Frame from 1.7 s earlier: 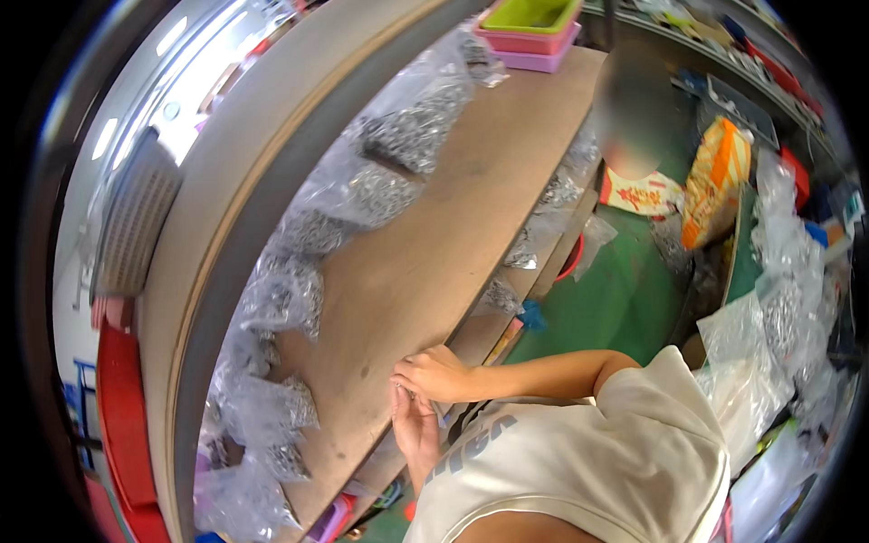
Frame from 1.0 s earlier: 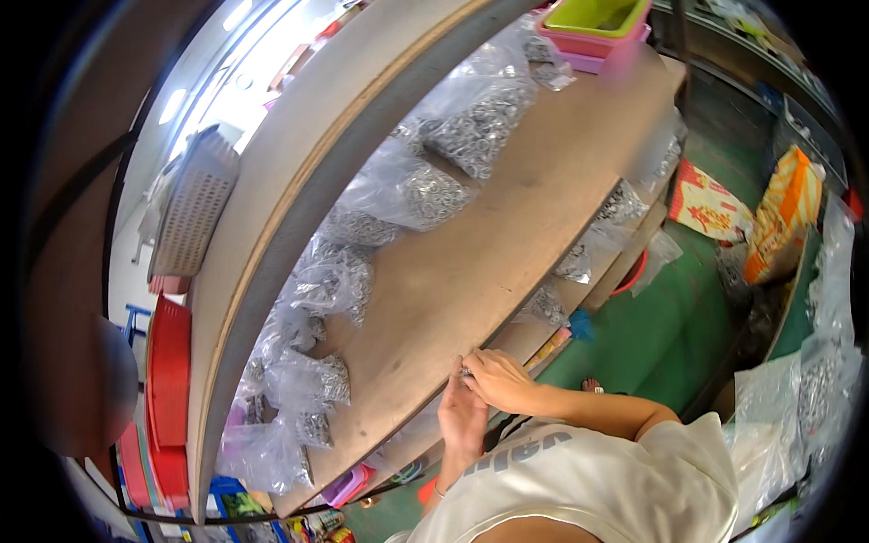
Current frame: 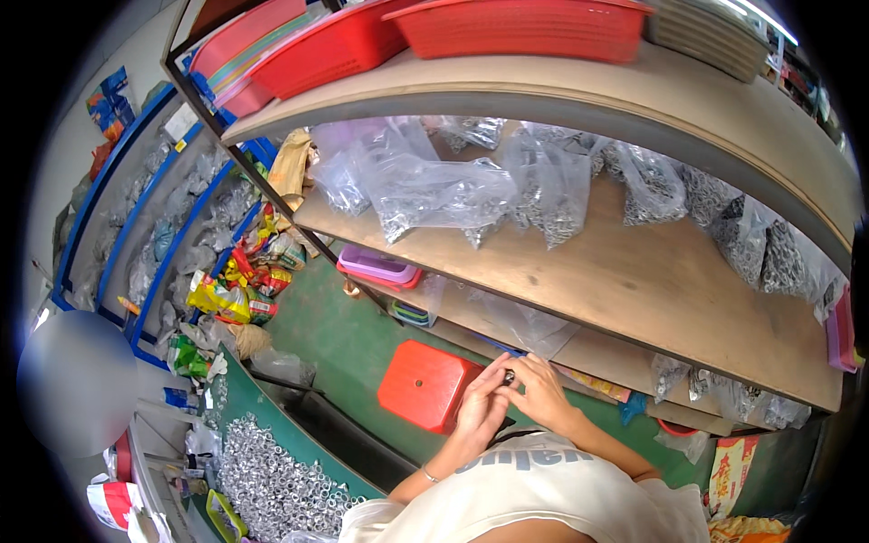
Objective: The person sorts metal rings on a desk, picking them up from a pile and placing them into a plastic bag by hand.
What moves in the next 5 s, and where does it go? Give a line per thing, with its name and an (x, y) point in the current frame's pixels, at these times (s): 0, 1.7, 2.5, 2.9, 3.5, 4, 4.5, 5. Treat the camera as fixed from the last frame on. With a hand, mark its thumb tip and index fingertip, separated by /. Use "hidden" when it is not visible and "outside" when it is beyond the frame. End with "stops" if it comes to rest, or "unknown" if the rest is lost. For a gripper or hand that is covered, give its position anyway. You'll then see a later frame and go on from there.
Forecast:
small handful of metal rings: (511, 379) (430, 428) (395, 428) (373, 462) (347, 488) (298, 447) (269, 418) (226, 397)
left hand: (501, 369)/(507, 354) (417, 413)/(406, 405) (370, 429)/(369, 410) (350, 462)/(348, 448) (335, 494)/(333, 485) (290, 453)/(295, 453) (256, 429)/(261, 432) (274, 447)/(277, 447)
right hand: (502, 389)/(505, 369) (429, 385)/(419, 392) (389, 400)/(385, 408) (377, 469)/(364, 459) (351, 494)/(344, 485) (302, 452)/(296, 447) (268, 424)/(271, 424) (226, 402)/(230, 397)

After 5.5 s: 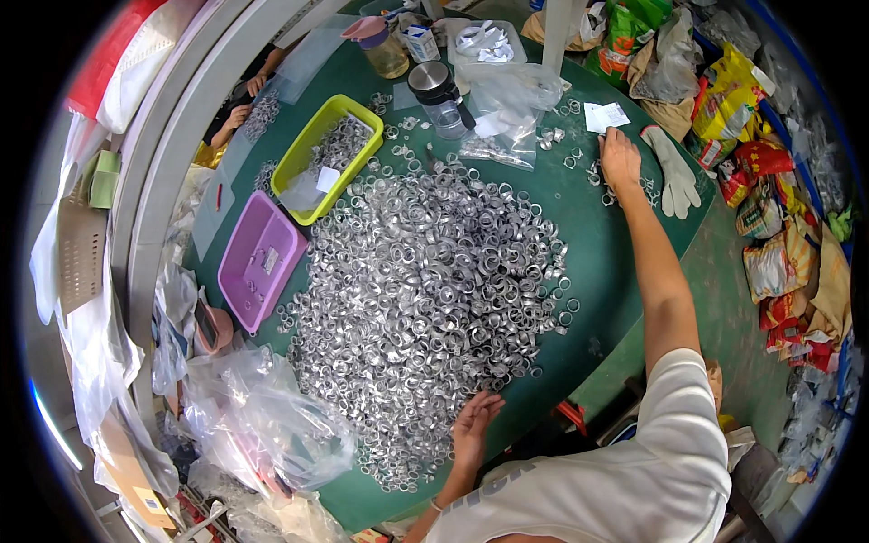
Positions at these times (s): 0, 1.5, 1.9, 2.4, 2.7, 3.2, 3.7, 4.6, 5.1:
left hand: (484, 408)/(486, 391) (459, 433)/(456, 423) (429, 465)/(401, 468) (441, 464)/(398, 466) (440, 457)/(401, 459) (436, 449)/(403, 446) (428, 442)/(394, 445) (410, 458)/(388, 464) (354, 470)/(331, 481)
right hand: (598, 138)/(609, 138) (581, 194)/(577, 184) (467, 442)/(451, 436) (466, 445)/(443, 431) (468, 439)/(442, 427) (455, 427)/(431, 424) (446, 422)/(425, 419) (336, 451)/(309, 453) (317, 419)/(292, 436)

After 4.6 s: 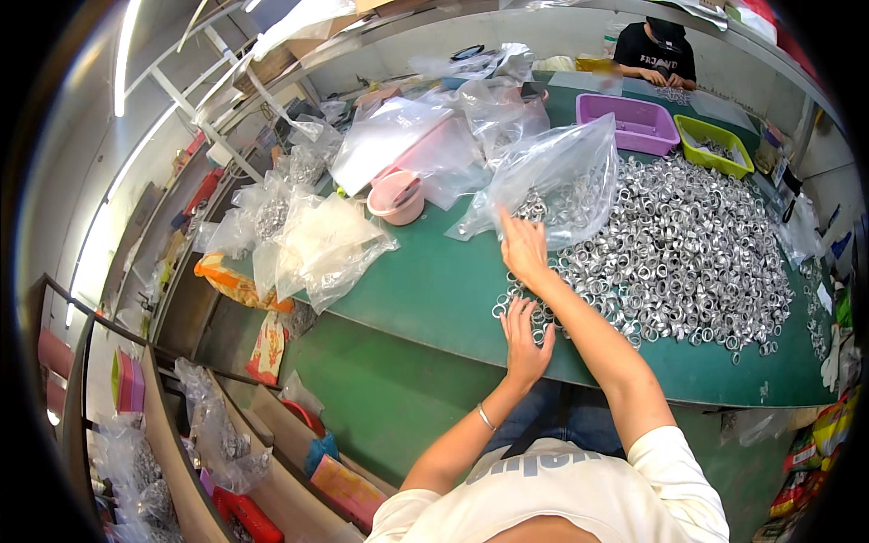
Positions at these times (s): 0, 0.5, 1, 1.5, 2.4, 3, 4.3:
left hand: (550, 327)/(533, 303) (516, 259)/(488, 234) (351, 200)/(333, 201) (368, 187)/(356, 198) (342, 162)/(346, 166) (369, 141)/(353, 134) (569, 240)/(561, 233)
right hand: (504, 241)/(502, 204) (559, 200)/(537, 172) (597, 330)/(593, 291) (617, 384)/(628, 355) (621, 383)/(626, 361) (608, 373)/(615, 351) (630, 331)/(637, 316)

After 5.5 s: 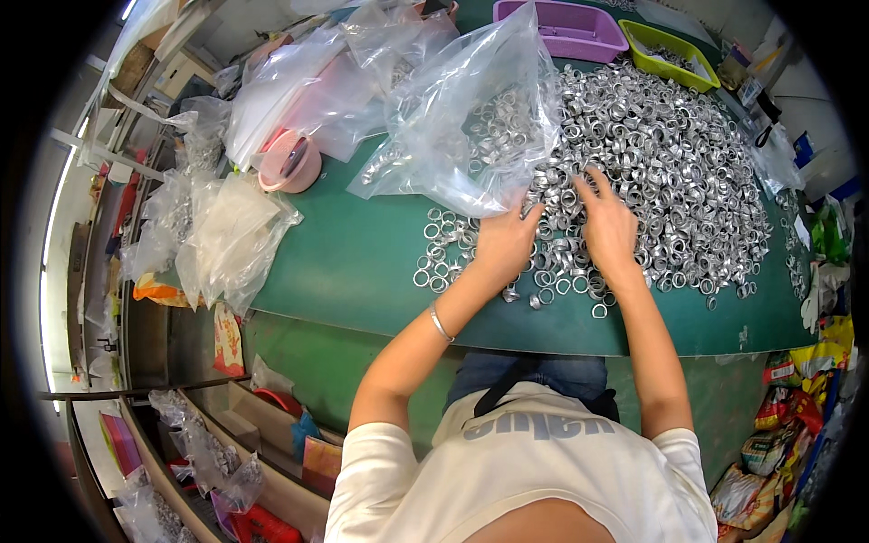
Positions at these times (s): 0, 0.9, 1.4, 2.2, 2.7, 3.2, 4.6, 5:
left hand: (532, 231)/(539, 205) (546, 212)/(539, 203) (572, 263)/(566, 234) (423, 185)/(397, 165) (428, 241)/(401, 219) (482, 291)/(483, 279) (413, 277)/(403, 259) (464, 286)/(459, 264)
right hand: (595, 211)/(579, 178) (594, 239)/(576, 205) (583, 237)/(561, 238) (526, 205)/(517, 178) (555, 273)/(558, 242) (538, 271)/(536, 260) (510, 302)/(512, 280) (527, 209)/(527, 211)

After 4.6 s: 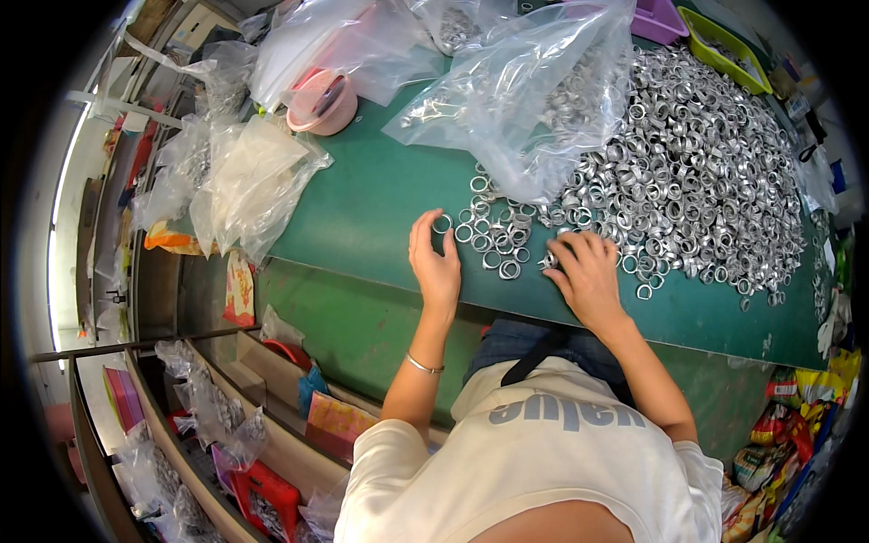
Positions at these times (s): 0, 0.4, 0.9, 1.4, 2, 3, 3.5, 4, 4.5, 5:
silver metal ring: hidden hidden (628, 253) (611, 278) (667, 309) (658, 276) hidden hidden hidden hidden
left hand: (451, 233)/(441, 213) (507, 248)/(505, 223) (528, 238)/(525, 225) (572, 294)/(570, 255) (561, 269)/(570, 246) (581, 277)/(578, 250) (549, 287)/(574, 291) (412, 238)/(417, 220) (409, 225)/(393, 207) (427, 243)/(412, 224)
right hand: (553, 271)/(557, 248) (584, 174)/(582, 177) (626, 260)/(626, 244) (611, 286)/(607, 265) (644, 293)/(644, 290) (668, 272)/(663, 276) (556, 325)/(560, 313) (502, 281)/(491, 245) (565, 265)/(561, 251) (536, 274)/(536, 248)

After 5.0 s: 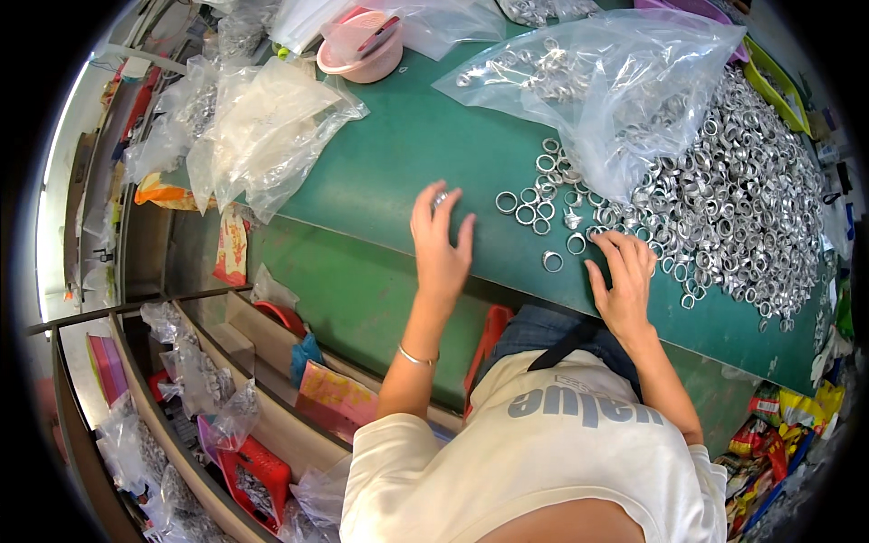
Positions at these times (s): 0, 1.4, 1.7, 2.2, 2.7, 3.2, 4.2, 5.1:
silver metal ring: (553, 261) (410, 182) hidden hidden hidden hidden hidden hidden
small cluster of silver rings: (441, 200) (438, 202) (443, 201) (390, 168) (381, 179) stops
silver metal ring: hidden hidden hidden hidden hidden hidden (578, 230) (596, 264)
silver metal ring: hidden hidden hidden hidden hidden hidden (623, 215) (619, 261)
left hand: (475, 218)/(463, 195) (405, 192)/(415, 172) (457, 197)/(448, 180) (404, 161)/(390, 155) (555, 239)/(558, 201) (527, 202)/(528, 186) (583, 242)/(580, 216) (609, 271)/(614, 254)
right hand: (588, 267)/(594, 241) (574, 237)/(574, 212) (585, 252)/(589, 236) (585, 239)/(590, 204) (597, 247)/(601, 225) (674, 234)/(679, 223) (627, 222)/(630, 217) (624, 253)/(615, 246)

